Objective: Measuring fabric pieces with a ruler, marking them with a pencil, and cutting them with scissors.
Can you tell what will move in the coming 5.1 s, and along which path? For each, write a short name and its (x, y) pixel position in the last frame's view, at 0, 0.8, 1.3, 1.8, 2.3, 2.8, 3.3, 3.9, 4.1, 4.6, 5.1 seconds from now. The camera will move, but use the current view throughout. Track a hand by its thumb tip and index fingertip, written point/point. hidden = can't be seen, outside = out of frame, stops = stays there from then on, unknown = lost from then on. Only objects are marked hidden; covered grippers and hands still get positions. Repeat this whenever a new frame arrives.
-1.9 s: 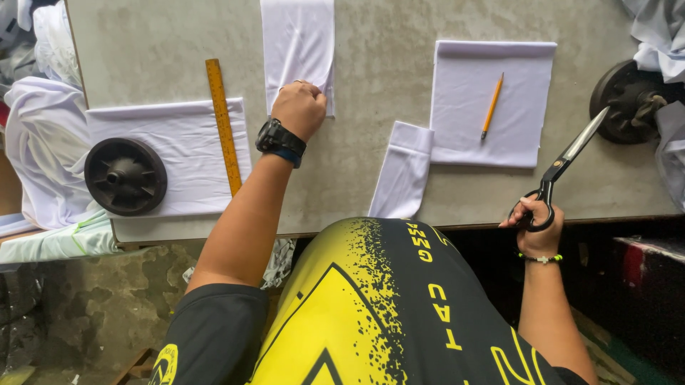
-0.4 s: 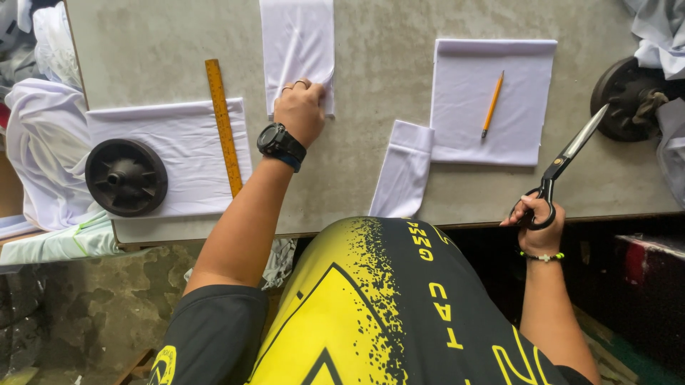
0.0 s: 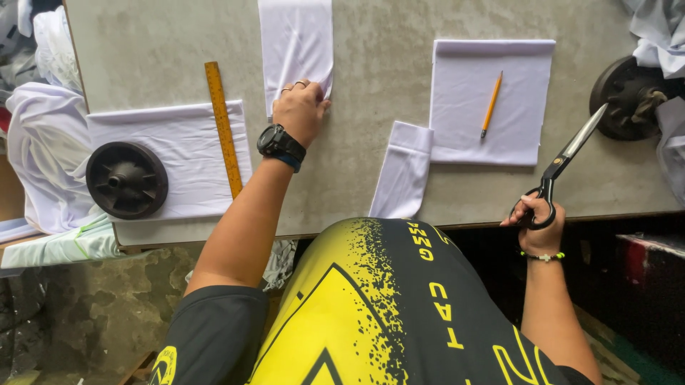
left hand: (327, 103)/(318, 100) (326, 100)/(322, 103) (305, 97)/(315, 96) (325, 101)/(318, 105) (320, 103)/(318, 104) (311, 95)/(312, 93) (326, 103)/(319, 102) (324, 100)/(320, 101) (322, 100)/(321, 101) (322, 100)/(316, 100) (331, 79)/(326, 45)

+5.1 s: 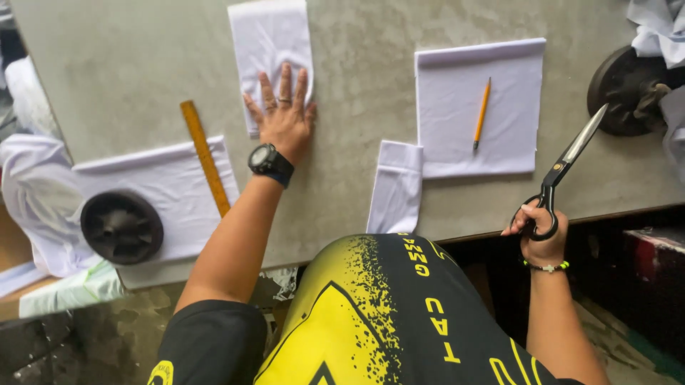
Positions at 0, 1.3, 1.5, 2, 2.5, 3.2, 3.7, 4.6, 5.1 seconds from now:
black-handled tailor scissors: (554, 176) (455, 157) (424, 140) (448, 113) (447, 120) stops
small hemmed white fabric piece: (396, 188) (396, 188) (334, 140) (321, 169) (323, 165) (337, 164) (342, 163) stops
left hand: (312, 105)/(303, 70) (291, 106)/(257, 92) (355, 194)/(350, 183) (313, 224)/(320, 219) (313, 213)/(317, 216) (321, 192)/(320, 181) (319, 189)/(309, 177) (321, 178)/(316, 190) (350, 171)/(353, 164)
right hand: (527, 210)/(524, 220) (449, 201)/(466, 209) (423, 182)/(441, 183) (437, 157)/(455, 157) (443, 171)/(460, 154) (400, 197)/(401, 186) (362, 200)/(358, 174) (384, 160)/(394, 148) (385, 154)/(387, 145)

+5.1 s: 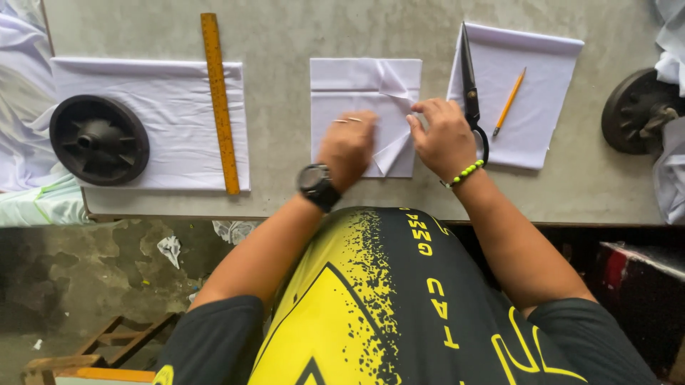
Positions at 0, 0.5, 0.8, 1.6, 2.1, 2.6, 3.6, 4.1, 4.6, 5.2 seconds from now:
orange ruler: (221, 104) (221, 104) (221, 104) (221, 104) (216, 110) (229, 106) (268, 160) (295, 160) (302, 161) (294, 161)
yellow pencil: (510, 102) (510, 102) (510, 102) (510, 102) (510, 102) (510, 102) (513, 84) hidden hidden (464, 160)
left hand: (372, 128)/(377, 121) (334, 135)/(332, 119) (329, 132)/(330, 118) (317, 167)/(306, 167) (211, 109)/(200, 110) (213, 122)/(215, 117) (272, 159)/(276, 158) (291, 159)/(300, 157) (296, 160)/(307, 157) (289, 160)/(299, 157)
right hand: (410, 118)/(413, 109) (383, 133)/(389, 112) (392, 136)/(397, 117) (402, 182)/(403, 175) (443, 315)/(428, 288) (390, 116)/(392, 97) (505, 96)/(517, 93) (520, 105)/(519, 103) (519, 120)/(499, 140) (452, 160)/(452, 159)

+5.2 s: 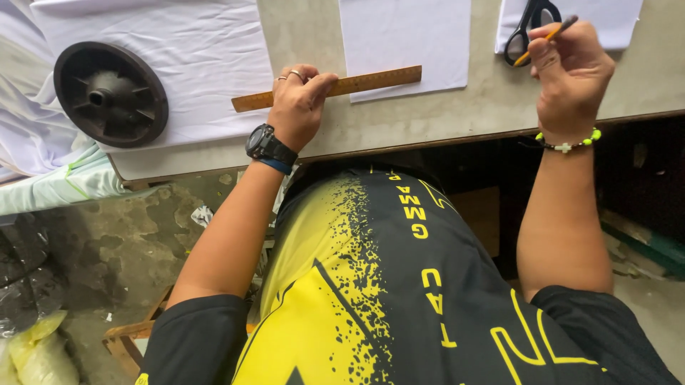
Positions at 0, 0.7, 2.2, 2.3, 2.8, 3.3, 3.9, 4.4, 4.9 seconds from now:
orange ruler: (327, 89) (337, 89) (335, 88) (335, 88) (335, 86) (327, 26) outside stops
yellow pencil: (546, 41) (519, 60) (462, 97) (461, 97) (457, 95) (497, 58) outside outside outside
left hand: (324, 85)/(336, 80) (334, 85)/(345, 79) (340, 79)/(347, 77) (341, 79)/(347, 77) (341, 80)/(347, 77) (325, 20)/(332, 12) outside outside outside
right hand: (538, 36)/(535, 37) (518, 52)/(511, 56) (461, 101)/(456, 91) (461, 100)/(456, 91) (457, 98)/(451, 90) (495, 65)/(490, 55) outside outside outside

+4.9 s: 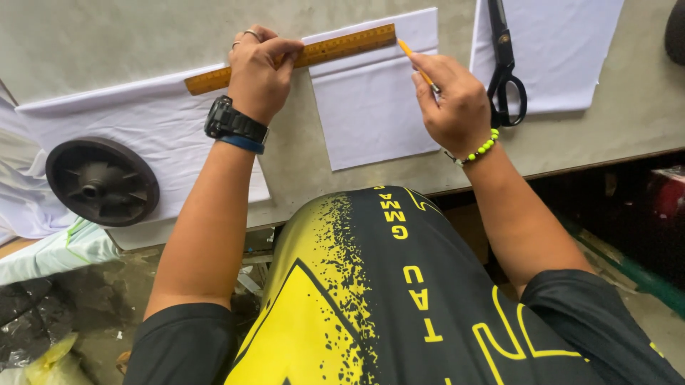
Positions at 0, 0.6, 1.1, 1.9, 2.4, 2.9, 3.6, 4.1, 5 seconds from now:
orange ruler: (293, 59) (291, 30) (388, 111) (398, 114) stops
yellow pencil: (420, 67) (466, 82) (499, 136) (513, 147) (513, 148) (511, 148) (503, 142) (433, 74) (430, 199)
left hand: (293, 51)/(303, 45) (287, 53)/(291, 44) (391, 129)/(386, 93) (403, 151)/(395, 78) (402, 150)/(395, 78) (404, 150)/(397, 77) (404, 149)/(396, 77) (400, 143)/(394, 72) (400, 140)/(395, 71)
right hand: (421, 73)/(413, 56) (466, 91)/(462, 73) (498, 142)/(495, 127) (512, 152)/(510, 138) (512, 153)/(510, 139) (510, 151)/(508, 138) (500, 147)/(497, 134) (425, 74)/(418, 59) (433, 208)/(426, 194)

